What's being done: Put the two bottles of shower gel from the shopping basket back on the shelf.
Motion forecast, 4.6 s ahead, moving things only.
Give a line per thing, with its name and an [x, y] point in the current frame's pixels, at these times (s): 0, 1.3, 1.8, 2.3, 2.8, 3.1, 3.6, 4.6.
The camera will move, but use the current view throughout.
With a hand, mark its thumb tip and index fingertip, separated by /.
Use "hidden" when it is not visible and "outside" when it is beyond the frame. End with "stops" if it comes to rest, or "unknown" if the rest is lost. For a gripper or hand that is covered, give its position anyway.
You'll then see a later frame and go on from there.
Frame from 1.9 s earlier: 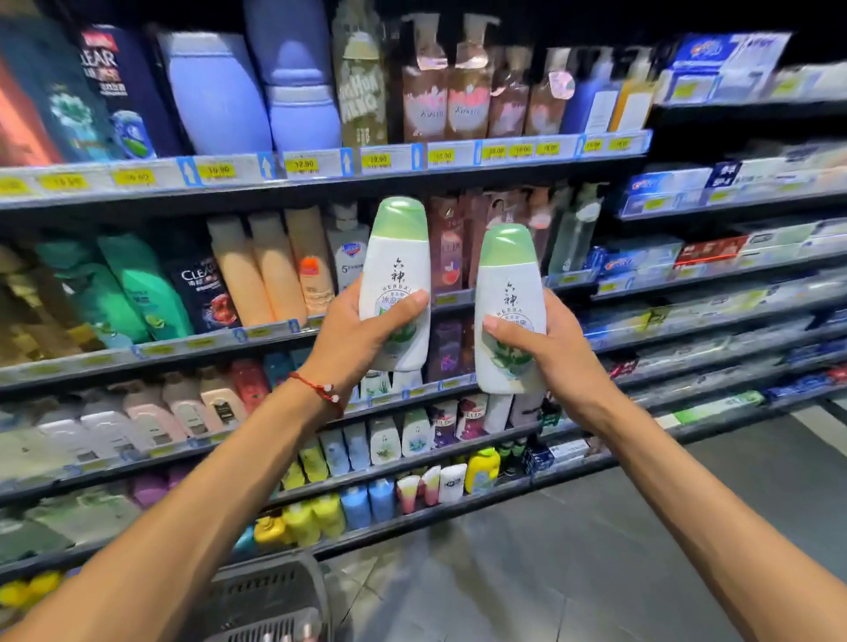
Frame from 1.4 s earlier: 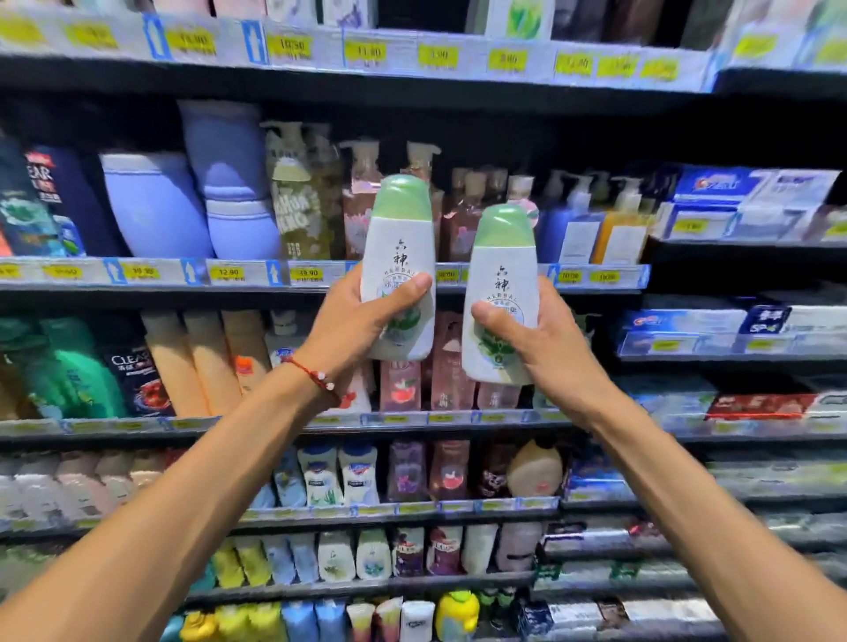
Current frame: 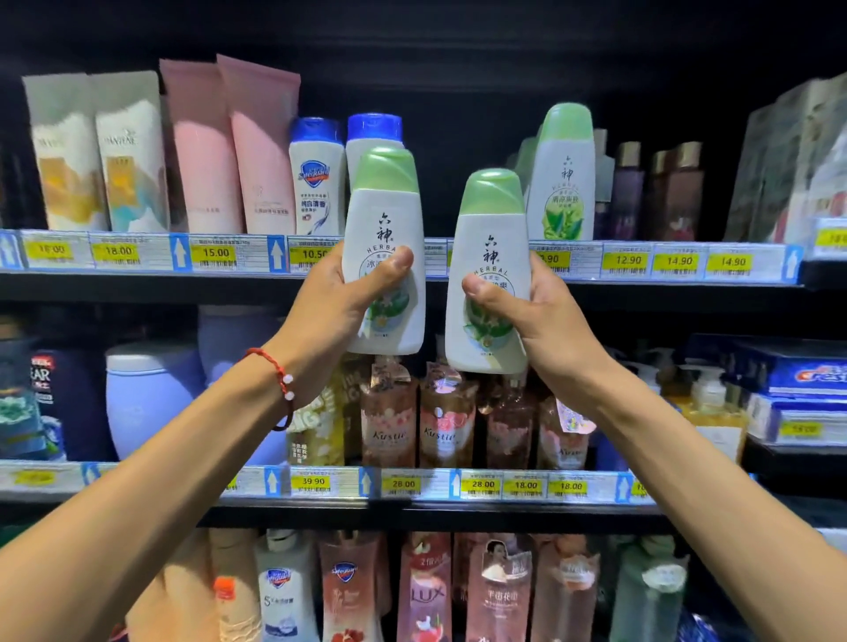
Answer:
white herbal shower gel bottle with green cap: [384, 252] [462, 186] [460, 187] [455, 185] [455, 185] [455, 185] hidden hidden
white herbal shower gel bottle with green cap: [488, 271] [627, 235] [613, 244] [606, 251] [531, 245] [494, 181] [465, 135] [446, 182]
left hand: [412, 250]/[405, 249] [490, 202]/[451, 197] [472, 215]/[446, 198] [470, 214]/[441, 180] [414, 304]/[396, 237] stops
right hand: [471, 282]/[477, 261] [593, 243]/[590, 231] [582, 254]/[577, 239] [574, 261]/[572, 243] [505, 262]/[508, 232] [466, 216]/[484, 180] [443, 180]/[467, 142] [448, 207]/[471, 173]

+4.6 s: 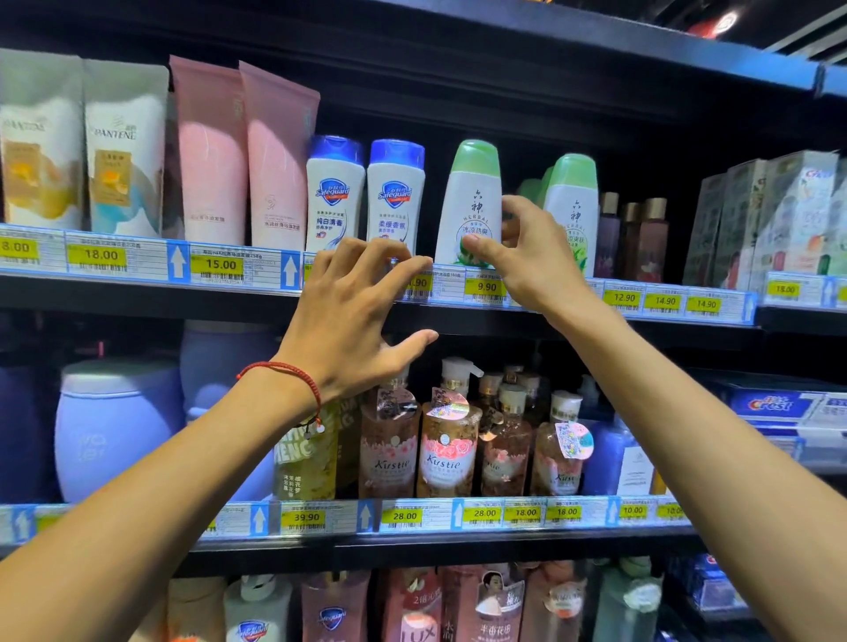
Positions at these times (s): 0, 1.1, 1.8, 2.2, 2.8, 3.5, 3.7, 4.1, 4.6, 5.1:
left hand: [431, 329]/[417, 261] [371, 463]/[378, 372] outside unknown
right hand: [465, 236]/[485, 206] [454, 454]/[472, 372] outside unknown

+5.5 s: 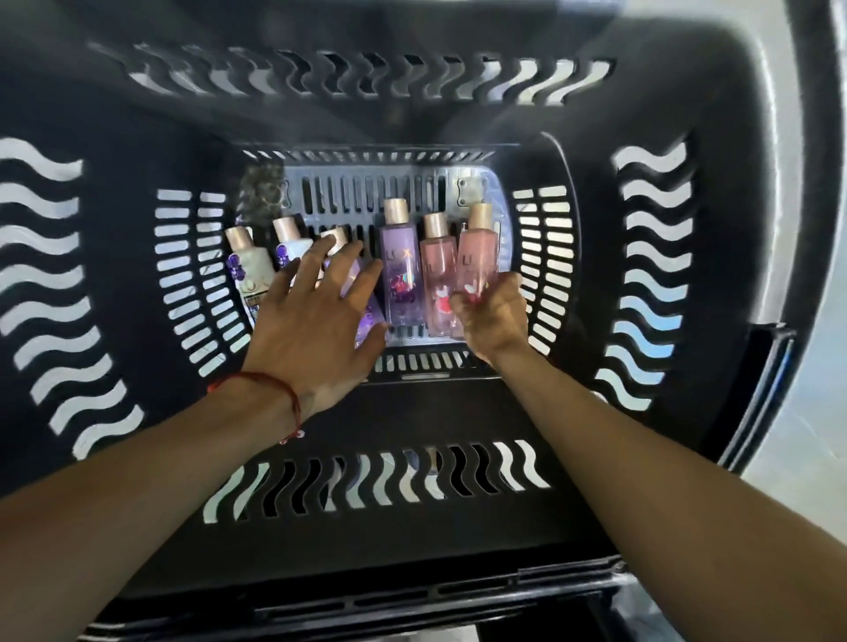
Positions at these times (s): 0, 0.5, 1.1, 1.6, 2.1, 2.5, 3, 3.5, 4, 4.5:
pink LUX shower gel bottle: [475, 269] [430, 261] [422, 283] [431, 278] [436, 294] [484, 355] hidden hidden hidden hidden
white and purple LUX shower gel bottle: [295, 258] [295, 258] [314, 272] [336, 277] [332, 284] [330, 304] hidden hidden hidden hidden
left hand: [377, 321]/[362, 262] [309, 316]/[287, 283] [326, 316]/[291, 286] [342, 316]/[316, 297] [337, 324]/[317, 313] [300, 408]/[268, 333] unknown
right hand: [456, 295]/[489, 284] [396, 305]/[418, 269] [393, 315]/[411, 292] [405, 308]/[418, 286] [411, 322]/[427, 303] [415, 415]/[437, 376] unknown

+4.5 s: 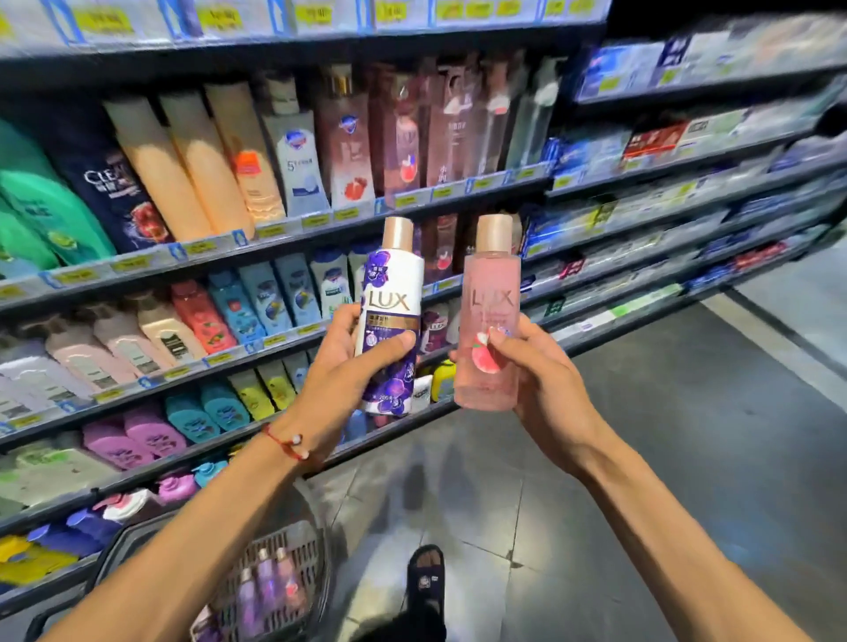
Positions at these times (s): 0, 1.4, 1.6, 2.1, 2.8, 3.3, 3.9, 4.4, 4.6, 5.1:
pink LUX shower gel bottle: [488, 314] outside outside outside outside outside outside stops
white and purple LUX shower gel bottle: [390, 316] outside outside outside outside outside outside outside outside outside
left hand: [422, 333]/[399, 304] outside outside outside outside outside outside outside outside outside
right hand: [490, 331]/[470, 313] outside outside outside outside outside outside outside outside outside

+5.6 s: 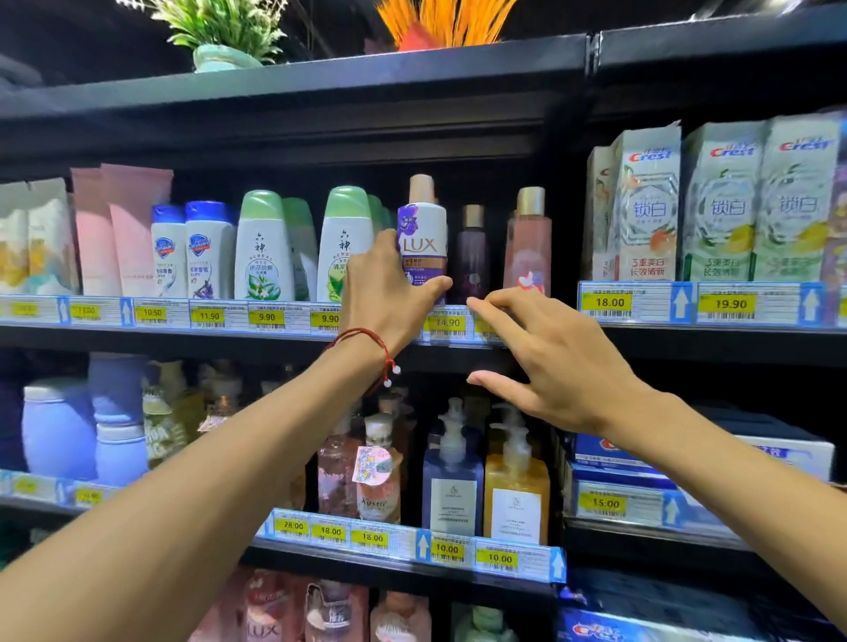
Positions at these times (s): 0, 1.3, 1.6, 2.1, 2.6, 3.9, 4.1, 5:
white and purple LUX shower gel bottle: [422, 244] [410, 265] hidden hidden hidden hidden hidden hidden
left hand: [450, 275]/[413, 251] [340, 495]/[340, 427] outside/[197, 572] outside outside outside outside outside
right hand: [475, 370]/[483, 295] [400, 471]/[409, 407] outside/[280, 565] outside outside outside outside outside

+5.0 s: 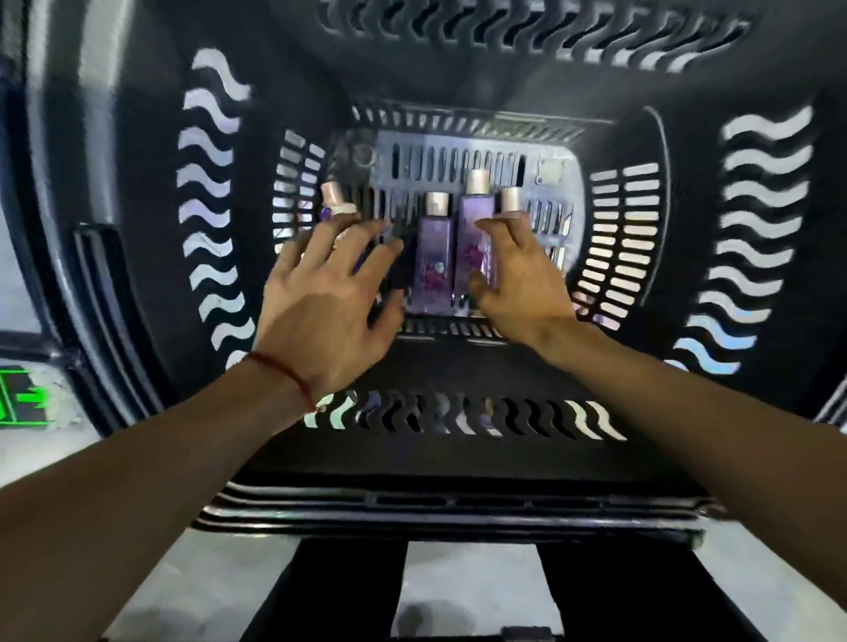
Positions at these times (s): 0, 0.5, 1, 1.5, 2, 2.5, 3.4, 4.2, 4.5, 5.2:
white and purple LUX shower gel bottle: [337, 218] [337, 218] [337, 218] [345, 239] [354, 239] [384, 241] hidden hidden hidden hidden
translucent purple LUX shower gel bottle: [475, 236] [468, 229] [477, 262] [475, 245] [466, 256] [554, 276] hidden hidden hidden hidden
left hand: [388, 286]/[379, 241] [382, 282]/[377, 246] [382, 288]/[371, 258] [383, 271]/[346, 255] [389, 268]/[342, 259] [427, 287]/[364, 259] unknown
right hand: [475, 279]/[483, 229] [459, 260]/[502, 210] [457, 292]/[489, 257] [453, 277]/[477, 242] [452, 285]/[472, 253] [512, 313]/[553, 265] unknown

